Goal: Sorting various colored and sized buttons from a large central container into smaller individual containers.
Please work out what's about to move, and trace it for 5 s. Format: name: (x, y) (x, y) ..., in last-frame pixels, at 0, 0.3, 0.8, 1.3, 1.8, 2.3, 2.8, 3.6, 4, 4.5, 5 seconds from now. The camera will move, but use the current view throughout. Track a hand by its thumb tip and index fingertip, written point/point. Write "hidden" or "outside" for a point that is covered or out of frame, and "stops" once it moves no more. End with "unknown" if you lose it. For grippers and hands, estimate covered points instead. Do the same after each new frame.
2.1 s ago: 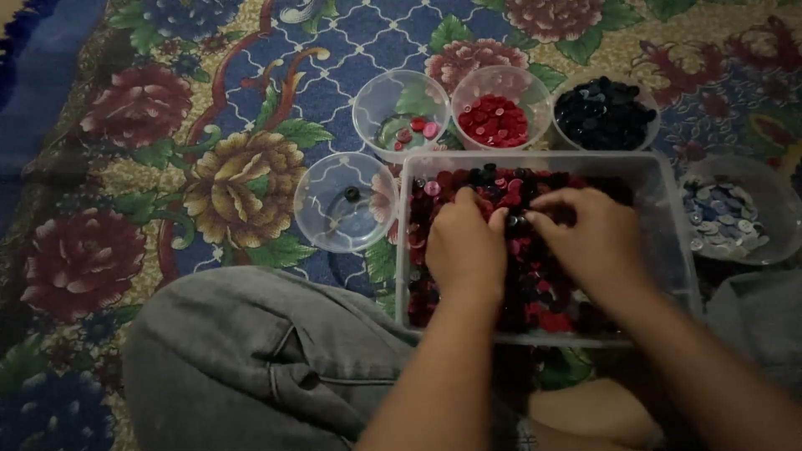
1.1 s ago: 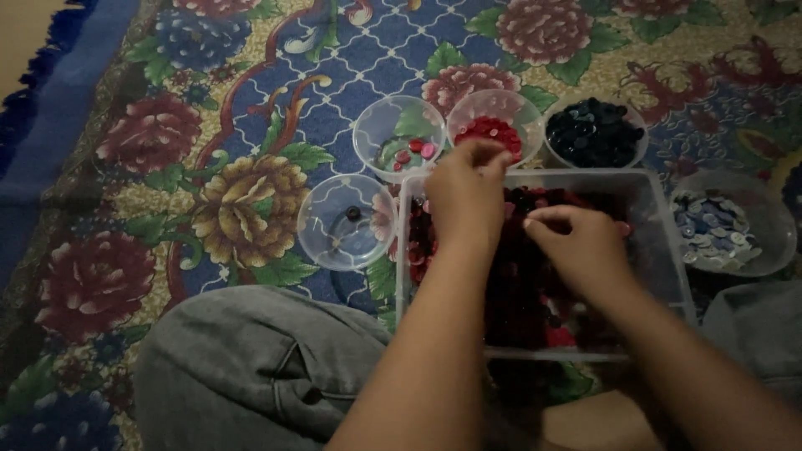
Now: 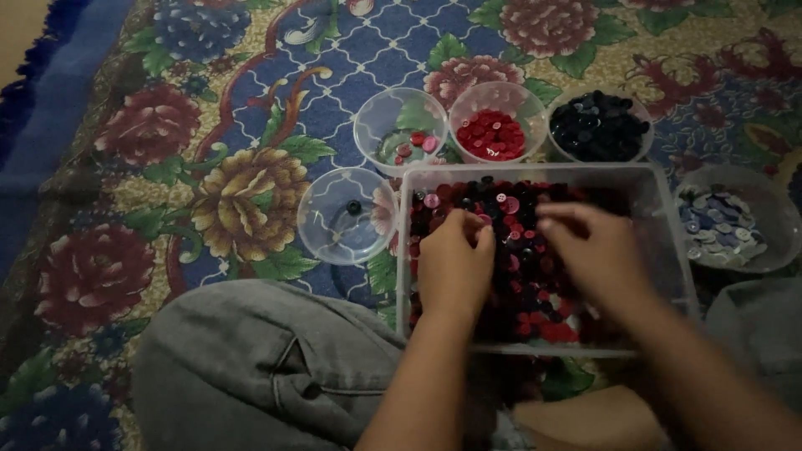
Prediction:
small red button: hidden hidden hidden hidden hidden hidden hidden hidden (550, 265) (538, 181) hidden
left hand: (485, 233)/(476, 231) (501, 165)/(492, 164) (490, 138)/(491, 140) (488, 136)/(487, 129) (463, 242)/(458, 232) (486, 259)/(481, 246) (475, 255)/(458, 214) (489, 274)/(469, 262) (488, 264)/(475, 254) (484, 259)/(475, 251) (503, 274)/(467, 211)
right hand: (549, 230)/(542, 213) (538, 242)/(531, 225) (525, 251)/(517, 239) (541, 257)/(538, 239) (503, 282)/(481, 265) (560, 238)/(553, 228) (593, 250)/(586, 222) (543, 332)/(551, 328) (548, 267)/(547, 256) (542, 183)/(536, 179) (534, 228)/(538, 197)

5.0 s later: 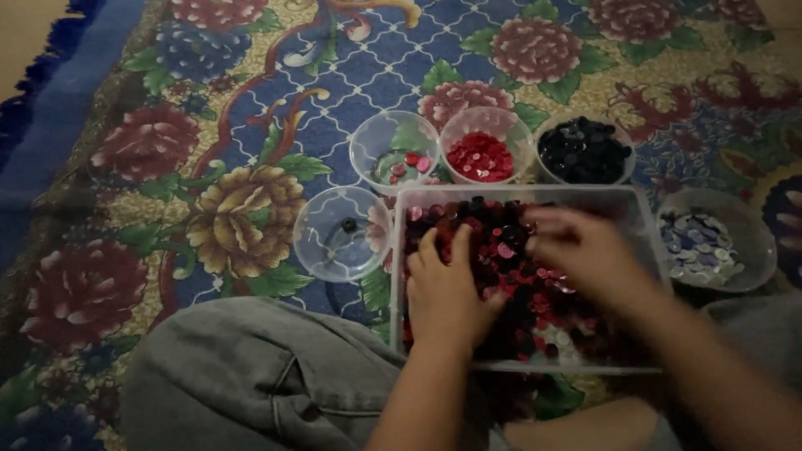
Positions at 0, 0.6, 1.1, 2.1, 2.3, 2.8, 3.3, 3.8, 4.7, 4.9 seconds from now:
left hand: (497, 294)/(461, 231) (469, 268)/(463, 240) (521, 306)/(515, 271) (508, 281)/(508, 270) (506, 278)/(502, 268) (488, 268)/(475, 272) (500, 164)/(469, 128) (492, 264)/(479, 243) (466, 243)/(439, 211) (478, 249)/(436, 214)
right hand: (526, 248)/(530, 217) (572, 286)/(566, 272) (552, 283)/(552, 274) (518, 153)/(526, 138) (535, 178)/(547, 157) (575, 323)/(565, 293) (571, 325)/(559, 305) (565, 276)/(559, 271) (503, 308)/(482, 292) (582, 260)/(589, 220)

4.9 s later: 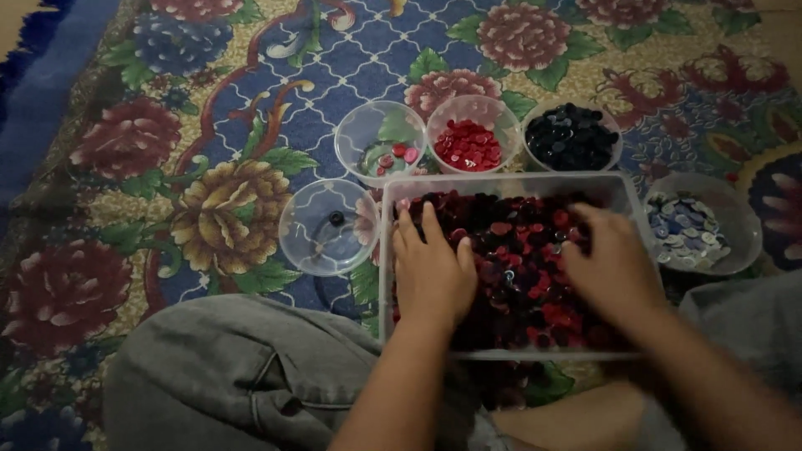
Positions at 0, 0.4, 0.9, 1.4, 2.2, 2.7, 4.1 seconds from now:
handful of red and black buttons: hidden (489, 209) (495, 221) (501, 234) hidden hidden hidden
left hand: (465, 242)/(424, 207) (500, 214)/(478, 209) (484, 305)/(436, 258) (510, 279)/(487, 206) (471, 258)/(475, 236) (482, 249)/(485, 247) (460, 155)/(439, 154)
right hand: (569, 251)/(576, 211) (494, 262)/(485, 225) (559, 300)/(551, 274) (546, 274)/(509, 222) (506, 253)/(503, 234) (541, 250)/(536, 243) (564, 245)/(549, 228)

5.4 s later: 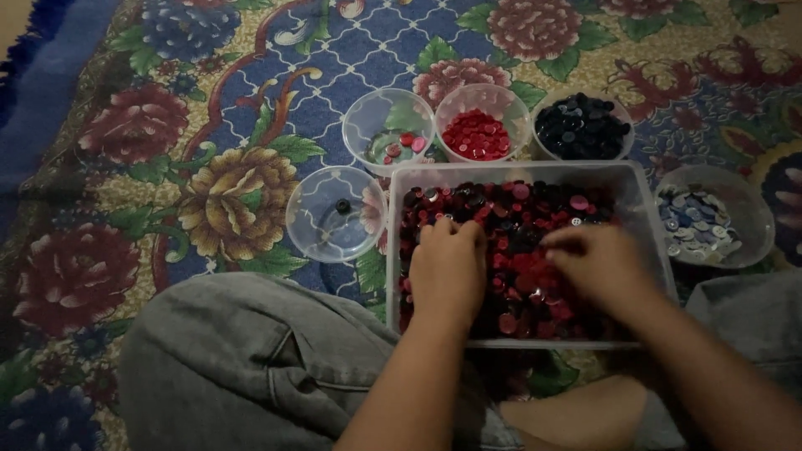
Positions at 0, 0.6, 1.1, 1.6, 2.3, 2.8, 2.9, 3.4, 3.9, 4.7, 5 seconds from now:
left hand: (475, 247)/(478, 247) (478, 247)/(476, 243) (516, 244)/(516, 236) (464, 215)/(457, 218) (471, 251)/(467, 231) (460, 243)/(465, 226) (459, 244)/(464, 226) (459, 244)/(461, 230) (456, 242)/(458, 227) (478, 230)/(459, 211) (464, 260)/(450, 233)
right hand: (556, 264)/(548, 249) (556, 237)/(553, 219) (537, 251)/(536, 232) (546, 157)/(543, 137) (552, 274)/(544, 260) (527, 269)/(543, 245) (528, 270)/(543, 247) (523, 260)/(526, 246) (537, 117)/(523, 117) (492, 314)/(477, 295) (561, 289)/(548, 281)

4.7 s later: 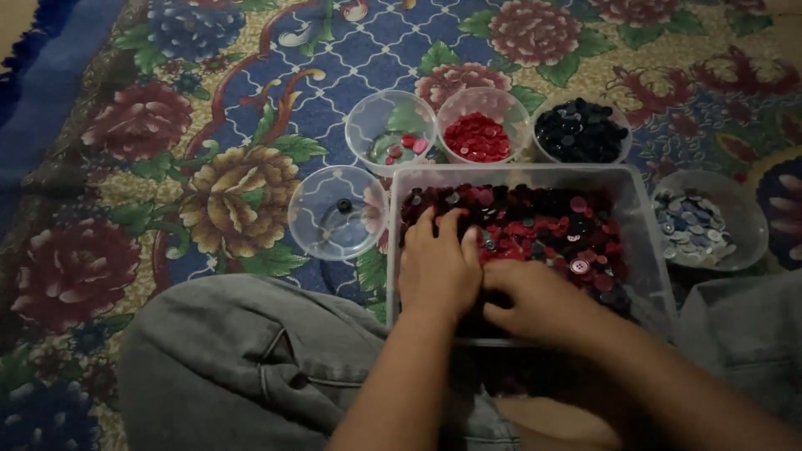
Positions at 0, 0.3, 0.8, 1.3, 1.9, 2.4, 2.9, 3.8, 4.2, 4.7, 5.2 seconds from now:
small red button: hidden hidden hidden hidden (535, 217) (549, 230) (526, 152) hidden hidden hidden hidden
left hand: (473, 231)/(455, 213) (460, 262)/(446, 235) (500, 255)/(480, 250) (483, 252)/(491, 255) (486, 240)/(489, 233) (470, 249)/(470, 241) (483, 180)/(474, 175) (516, 317)/(452, 270) (510, 269)/(470, 214) (499, 293)/(474, 246) (507, 297)/(488, 256)
right hand: (487, 315)/(472, 297) (555, 291)/(542, 284) (540, 245)/(533, 230) (523, 236)/(518, 220) (541, 222)/(539, 217) (554, 233)/(541, 229) (533, 148)/(536, 144) (529, 307)/(542, 286) (532, 248)/(531, 219) (523, 284)/(521, 263) (523, 295)/(519, 273)

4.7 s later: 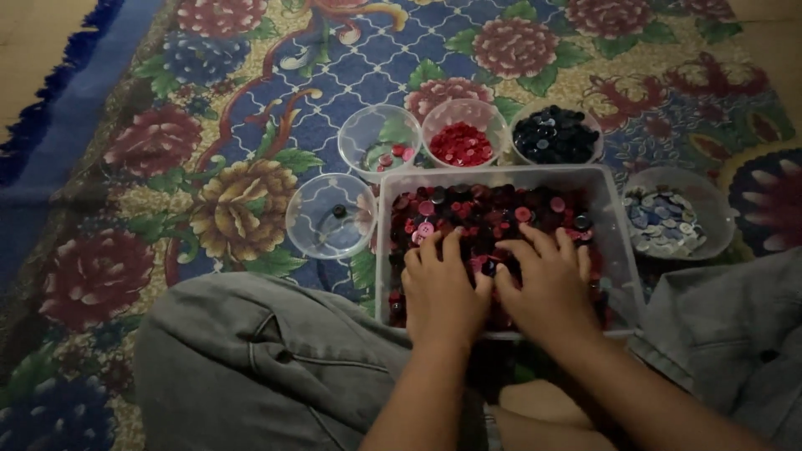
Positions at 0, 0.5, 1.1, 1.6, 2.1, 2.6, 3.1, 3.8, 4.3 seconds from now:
small pink button: hidden hidden hidden hidden (519, 254) (511, 259) (510, 229) hidden hidden
left hand: (478, 275)/(456, 234) (485, 278)/(468, 242) (493, 289)/(486, 278) (491, 284)/(482, 279) (479, 249)/(475, 257) (462, 248)/(464, 246) (469, 206)/(454, 206) (461, 216)/(454, 214) (480, 191)/(473, 189)
right hand: (503, 268)/(502, 250) (502, 278)/(500, 259) (512, 296)/(510, 295) (521, 282)/(514, 278) (521, 265)/(523, 268) (520, 265)/(513, 278) (512, 237)/(504, 239) (509, 220)/(505, 214) (506, 213)/(502, 206)

